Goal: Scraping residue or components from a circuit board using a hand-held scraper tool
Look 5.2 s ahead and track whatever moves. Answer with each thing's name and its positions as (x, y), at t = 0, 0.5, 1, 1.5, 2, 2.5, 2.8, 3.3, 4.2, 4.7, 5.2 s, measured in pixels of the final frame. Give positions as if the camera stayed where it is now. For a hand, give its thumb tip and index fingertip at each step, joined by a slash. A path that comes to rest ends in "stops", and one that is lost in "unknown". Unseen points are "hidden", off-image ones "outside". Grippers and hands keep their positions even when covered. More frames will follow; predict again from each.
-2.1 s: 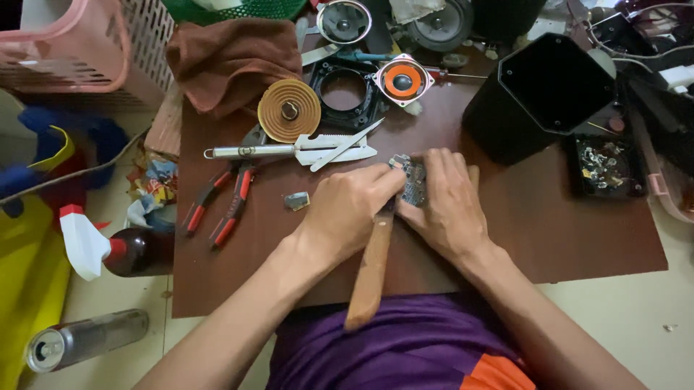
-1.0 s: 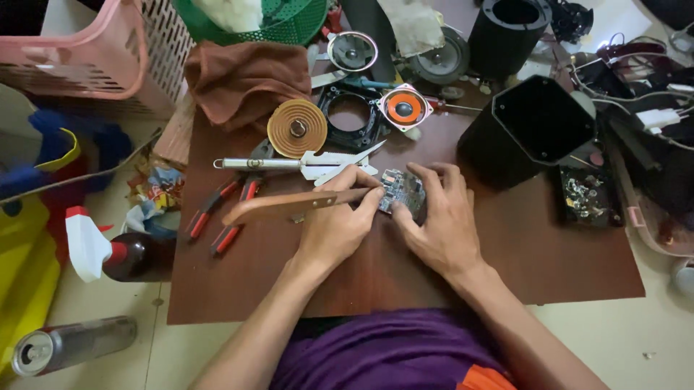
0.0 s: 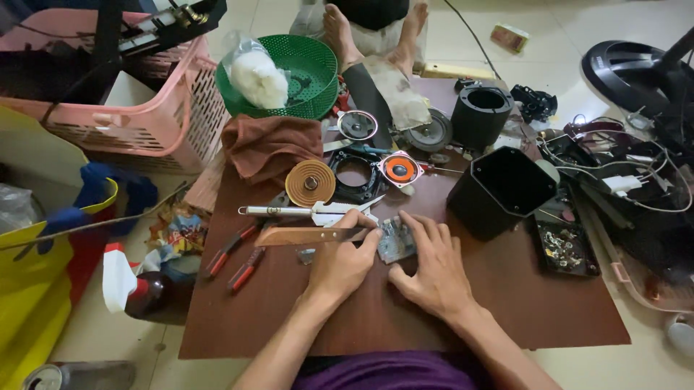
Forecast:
wooden-handled knife: (323, 234) (328, 241) (329, 243) (329, 244) (329, 236) (349, 268) (342, 256) (350, 271) (338, 263) (346, 271) (352, 281)
left hand: (378, 232)/(375, 228) (379, 236)/(377, 231) (381, 237)/(379, 233) (387, 238)/(384, 235) (379, 231)/(378, 231) (387, 242)/(387, 242) (380, 233)/(382, 239) (384, 240)/(383, 240) (385, 239)/(384, 242) (383, 240)/(385, 240) (389, 246)/(386, 246)
right hand: (391, 273)/(401, 216) (385, 258)/(415, 227) (384, 258)/(407, 217) (378, 263)/(404, 225) (380, 260)/(408, 222) (384, 260)/(407, 222) (382, 260)/(407, 222) (384, 261)/(408, 223) stops

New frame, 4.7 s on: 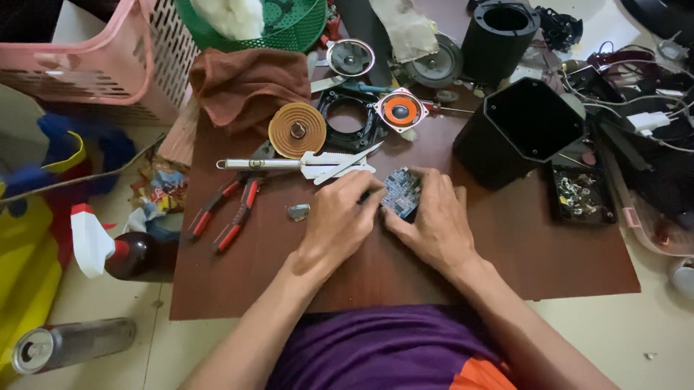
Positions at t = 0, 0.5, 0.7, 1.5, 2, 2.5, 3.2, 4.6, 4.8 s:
wooden-handled knife: (340, 227) (347, 238) (330, 212) (327, 200) (321, 191) (361, 253) (363, 253) (351, 246) (348, 240)
left hand: (381, 192)/(383, 192) (388, 199)/(385, 199) (381, 185)/(380, 190) (378, 182)/(379, 186) (378, 181)/(379, 185) (392, 202)/(392, 199) (394, 204)/(393, 201) (391, 195)/(393, 197) (390, 192)/(390, 192)

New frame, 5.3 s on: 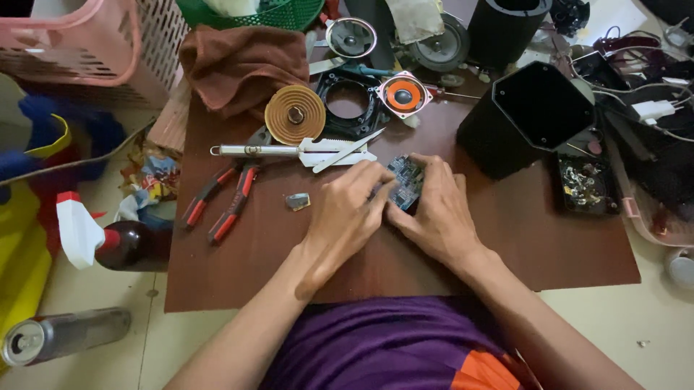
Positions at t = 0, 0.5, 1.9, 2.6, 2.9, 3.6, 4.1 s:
wooden-handled knife: (346, 233) (355, 240) (348, 233) (342, 228) (299, 148) (300, 148) (294, 146)
left hand: (392, 183)/(393, 185) (395, 189)/(393, 187) (390, 184)/(392, 185) (396, 187)/(394, 183) (379, 172)/(375, 169) (372, 179)/(374, 174) (367, 175)/(368, 170)
right hand: (389, 210)/(411, 158) (392, 210)/(412, 158) (391, 212)/(409, 158) (390, 211)/(408, 159) (391, 216)/(390, 162) (377, 214)/(414, 175) (378, 199)/(399, 146)

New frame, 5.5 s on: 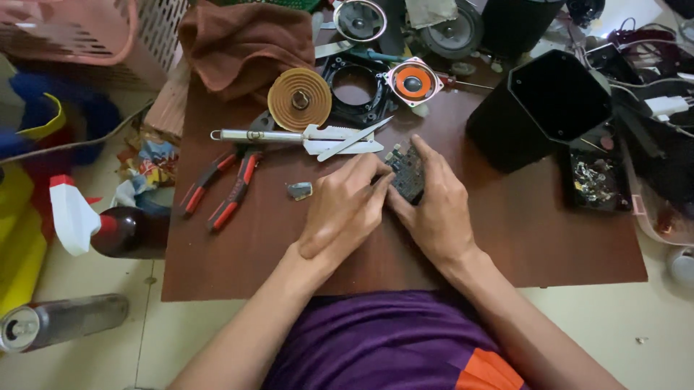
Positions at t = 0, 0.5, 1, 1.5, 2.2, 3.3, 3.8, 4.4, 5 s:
wooden-handled knife: (347, 211) (349, 218) (381, 246) (378, 245) (392, 255) (352, 223) (352, 217) (366, 224) (365, 223)
left hand: (391, 179)/(388, 178) (392, 180)/(391, 179) (392, 186)/(392, 186) (390, 187)/(392, 190) (399, 204)/(394, 192) (394, 182)/(388, 182) stops

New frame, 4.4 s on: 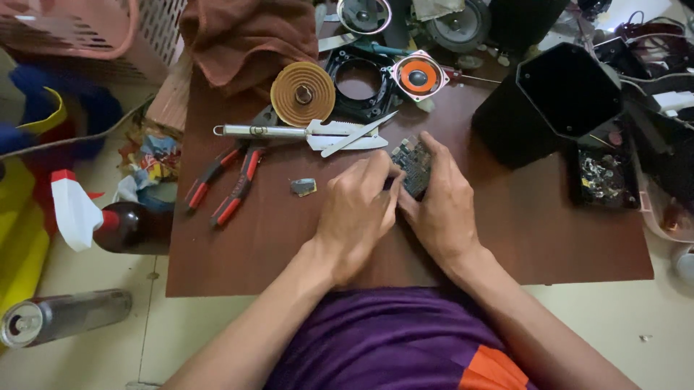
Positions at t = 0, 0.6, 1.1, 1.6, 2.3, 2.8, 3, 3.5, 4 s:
wooden-handled knife: (370, 220) (370, 219) (345, 187) (399, 241) (373, 217) (358, 202) (355, 204) (324, 174) (292, 155)
small circuit board: (412, 166) (411, 166) (410, 166) (412, 165) (413, 167) (412, 165) (411, 165) (411, 163) (398, 176)
left hand: (400, 176)/(394, 176) (400, 172)/(394, 173) (394, 167)/(387, 171) (399, 202)/(398, 182) (402, 170)/(395, 172) (399, 166)/(390, 169) (400, 167)/(390, 168) (391, 159)/(386, 169) (372, 145)/(360, 145)
right hand: (401, 181)/(423, 135) (398, 182)/(424, 134) (394, 182)/(423, 134) (409, 184)/(425, 134) (400, 178)/(425, 135) (398, 177)/(425, 133) (396, 179)/(424, 133) (393, 181)/(422, 131) (400, 211)/(389, 131)

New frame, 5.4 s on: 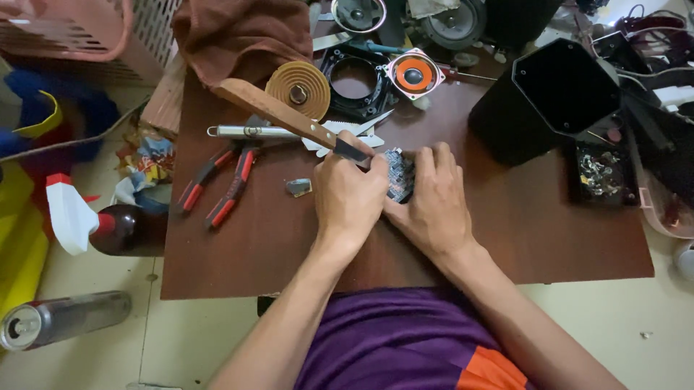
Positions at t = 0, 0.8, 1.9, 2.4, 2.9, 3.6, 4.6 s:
wooden-handled knife: (309, 130) (321, 120) (294, 135) (350, 239) (387, 246) (397, 242) (376, 230)
left hand: (377, 152)/(369, 155) (380, 151)/(377, 153) (376, 156)/(366, 151) (375, 188)/(381, 185) (372, 181)/(387, 182) (388, 186)/(396, 182) (368, 178)/(390, 173)
right hand: (378, 198)/(407, 159) (380, 197)/(409, 160) (378, 194)/(404, 138) (384, 196)/(401, 148) stops

